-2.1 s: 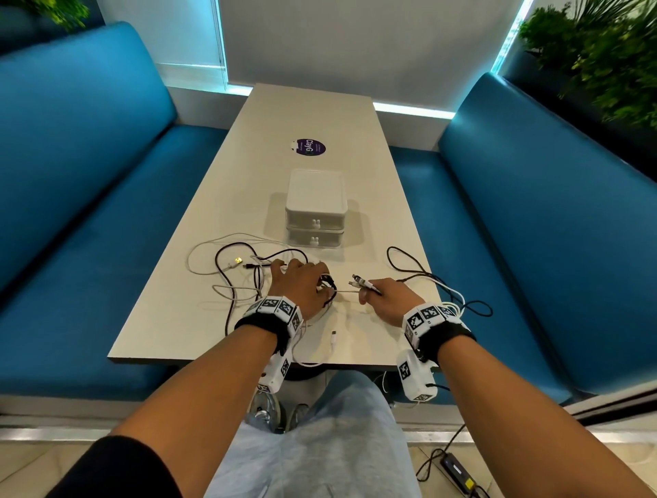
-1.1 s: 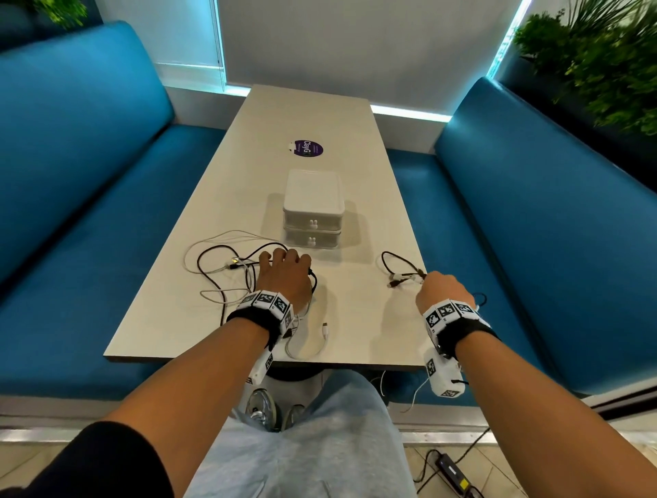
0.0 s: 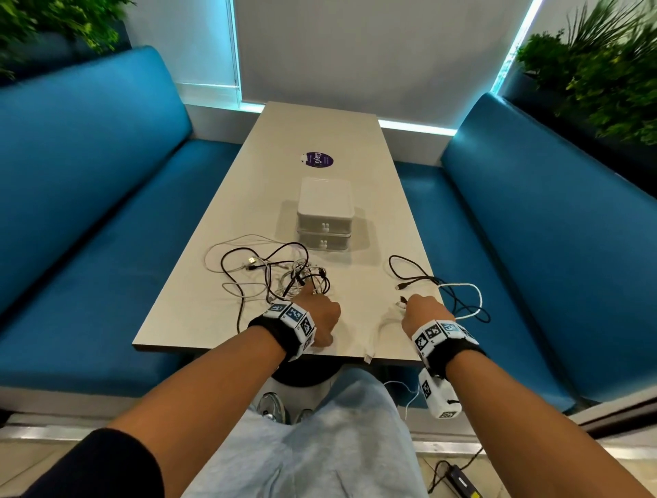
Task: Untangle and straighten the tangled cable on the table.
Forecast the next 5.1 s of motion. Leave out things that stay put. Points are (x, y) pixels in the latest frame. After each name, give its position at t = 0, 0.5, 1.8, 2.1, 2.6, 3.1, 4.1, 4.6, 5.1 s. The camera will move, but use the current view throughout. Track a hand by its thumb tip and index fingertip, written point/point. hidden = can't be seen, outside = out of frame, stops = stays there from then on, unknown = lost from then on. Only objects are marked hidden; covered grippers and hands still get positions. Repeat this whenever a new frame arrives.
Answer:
bunch of white and black USB cables: (406, 302) (379, 275) (384, 265) (345, 269) (363, 291) (341, 281) (402, 291) (367, 282) (382, 291)
left hand: (323, 334)/(317, 330) (345, 312)/(352, 297) (331, 305)/(336, 312) (330, 312)/(335, 316) (327, 302)/(323, 310) (339, 302)/(338, 308) (331, 301)/(326, 302) (343, 300)/(335, 306) (334, 299)/(329, 307)
right hand: (413, 314)/(414, 318) (374, 280)/(365, 296) (384, 273)/(381, 285) (341, 278)/(342, 295) (366, 299)/(374, 304) (343, 290)/(347, 299) (412, 299)/(409, 303) (367, 290)/(367, 295) (390, 301)/(386, 308)

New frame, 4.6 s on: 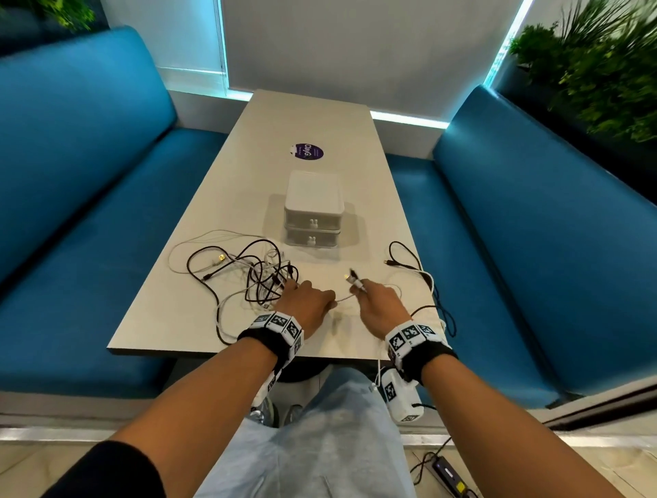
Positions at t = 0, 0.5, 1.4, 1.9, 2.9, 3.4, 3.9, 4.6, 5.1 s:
bunch of white and black USB cables: (356, 280) (372, 289) (336, 295) (383, 289) (387, 290) (332, 291) (389, 293) (346, 292) (391, 274)
left hand: (331, 298)/(323, 305) (323, 298)/(317, 305) (324, 305)/(320, 309) (323, 301)/(316, 308) (317, 299)/(316, 309) (320, 297)/(325, 302) (316, 297)/(312, 305) (318, 294)/(318, 295) (305, 289)/(312, 280)
right hand: (356, 289)/(357, 293) (380, 299)/(376, 306) (338, 304)/(337, 310) (389, 295)/(393, 300) (395, 296)/(395, 302) (336, 300)/(335, 303) (393, 299)/(396, 305) (357, 299)/(357, 303) (399, 285)/(398, 286)

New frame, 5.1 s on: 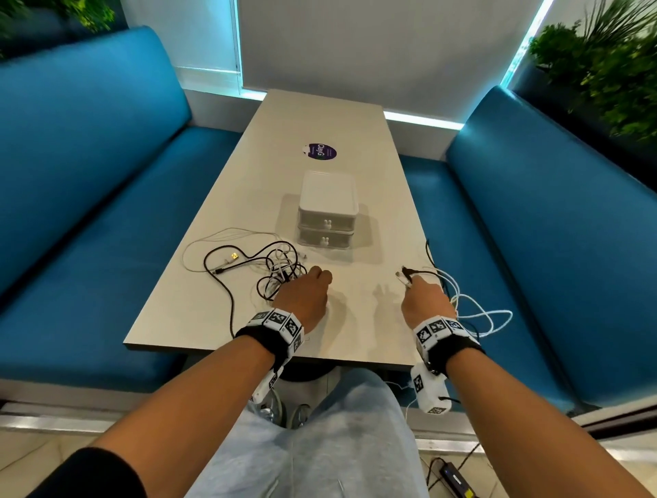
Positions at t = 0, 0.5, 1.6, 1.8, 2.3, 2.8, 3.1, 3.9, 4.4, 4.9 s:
bunch of white and black USB cables: (406, 277) (375, 296) (361, 276) (371, 269) (369, 268) (349, 275) (349, 275) (392, 271) (340, 274) (347, 289)
thin white USB cable: (222, 230) (222, 230) (243, 235) (239, 233) (240, 234) stops
left hand: (318, 290)/(325, 281) (307, 292)/(315, 283) (349, 292)/(340, 284) (332, 292)/(331, 291) (337, 289)/(337, 295) (341, 301)/(344, 306) (341, 300)/(343, 305) (316, 312)/(320, 307) (324, 309)/(331, 296) (316, 310)/(320, 309)
right hand: (414, 288)/(412, 289) (377, 305)/(383, 311) (352, 288)/(354, 297) (362, 281)/(363, 289) (347, 281)/(351, 285) (341, 280)/(349, 299) (351, 285)/(347, 294) (397, 285)/(398, 289) (341, 284)/(341, 297) (360, 300)/(361, 297)

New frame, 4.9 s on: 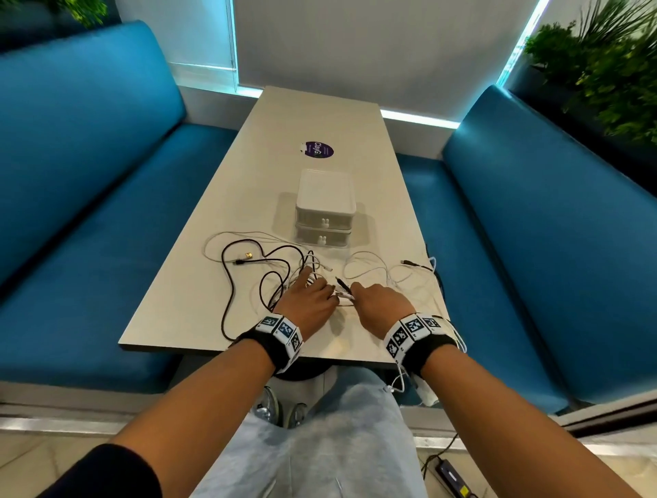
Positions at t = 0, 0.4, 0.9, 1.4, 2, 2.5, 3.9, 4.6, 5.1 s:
bunch of white and black USB cables: (345, 289) (369, 276) (348, 283) (384, 291) (343, 287) (379, 288) (361, 287) (388, 288) (362, 274)
left hand: (314, 309)/(318, 308) (318, 308)/(323, 305) (329, 293)/(338, 293) (320, 310)/(321, 307) (329, 304)/(333, 304) (327, 300)/(325, 299) stops
right hand: (357, 299)/(359, 296) (376, 289)/(379, 286) (347, 296)/(348, 299) (390, 295)/(393, 301) (347, 295)/(347, 301) (387, 293)/(389, 298) (364, 293)/(365, 296) (396, 297)/(397, 302) (368, 286)/(364, 265)

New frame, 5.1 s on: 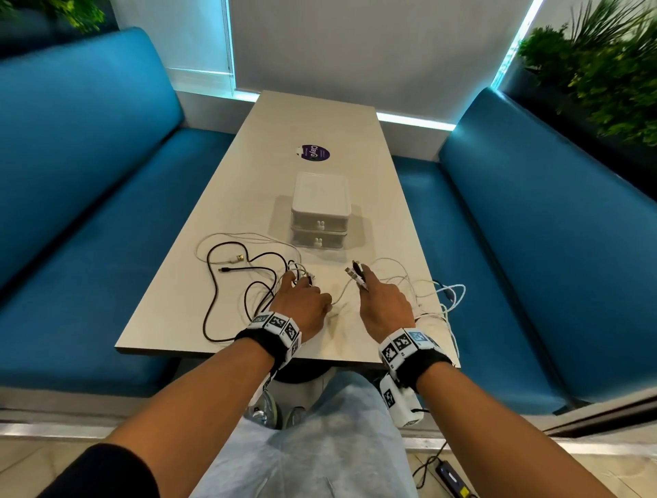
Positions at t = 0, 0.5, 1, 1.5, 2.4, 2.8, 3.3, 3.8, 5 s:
bunch of white and black USB cables: (357, 275) (347, 297) (385, 286) (345, 299) (362, 277) (348, 301) (355, 298) (429, 293) (357, 277)
left hand: (326, 303)/(322, 306) (327, 306)/(324, 307) (319, 301)/(317, 304) (332, 307)/(327, 307) (332, 296)/(327, 301) (333, 304)/(325, 308) (344, 301)/(341, 301) (321, 301)/(312, 288) (341, 300)/(335, 302)
right hand: (363, 287)/(360, 266) (350, 306)/(354, 307) (390, 295)/(390, 297) (344, 308)/(346, 311) (360, 283)/(360, 288) (354, 309)/(358, 307) (357, 306)/(359, 307) (441, 309)/(437, 308) (354, 287)/(352, 297)

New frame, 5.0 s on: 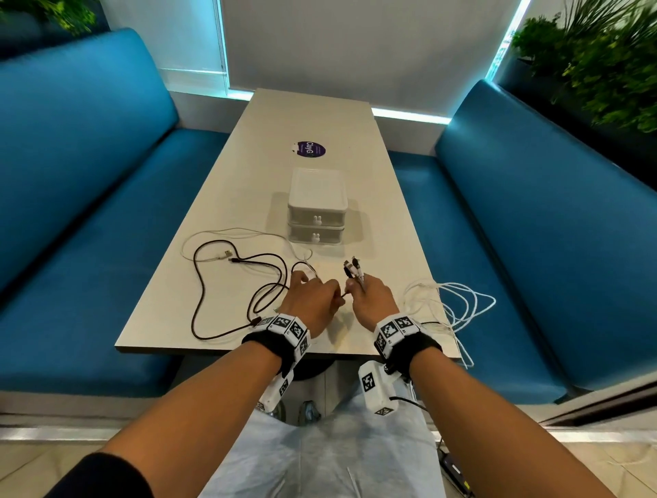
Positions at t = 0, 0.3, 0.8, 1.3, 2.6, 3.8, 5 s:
bunch of white and black USB cables: (355, 271) (378, 264) (344, 263) (376, 283) (391, 288) (384, 290) (373, 291)
left hand: (339, 294)/(334, 296) (334, 300)/(331, 302) (338, 309)/(336, 307) (305, 310)/(300, 310) (310, 298)/(313, 299) (307, 300)/(314, 298) (321, 304)/(325, 302)
right hand: (352, 281)/(351, 291) (377, 275)/(376, 281) (339, 272)/(335, 283) (374, 294)/(381, 295) (392, 296)/(397, 297) (389, 296)/(393, 300) (372, 301)/(374, 300)

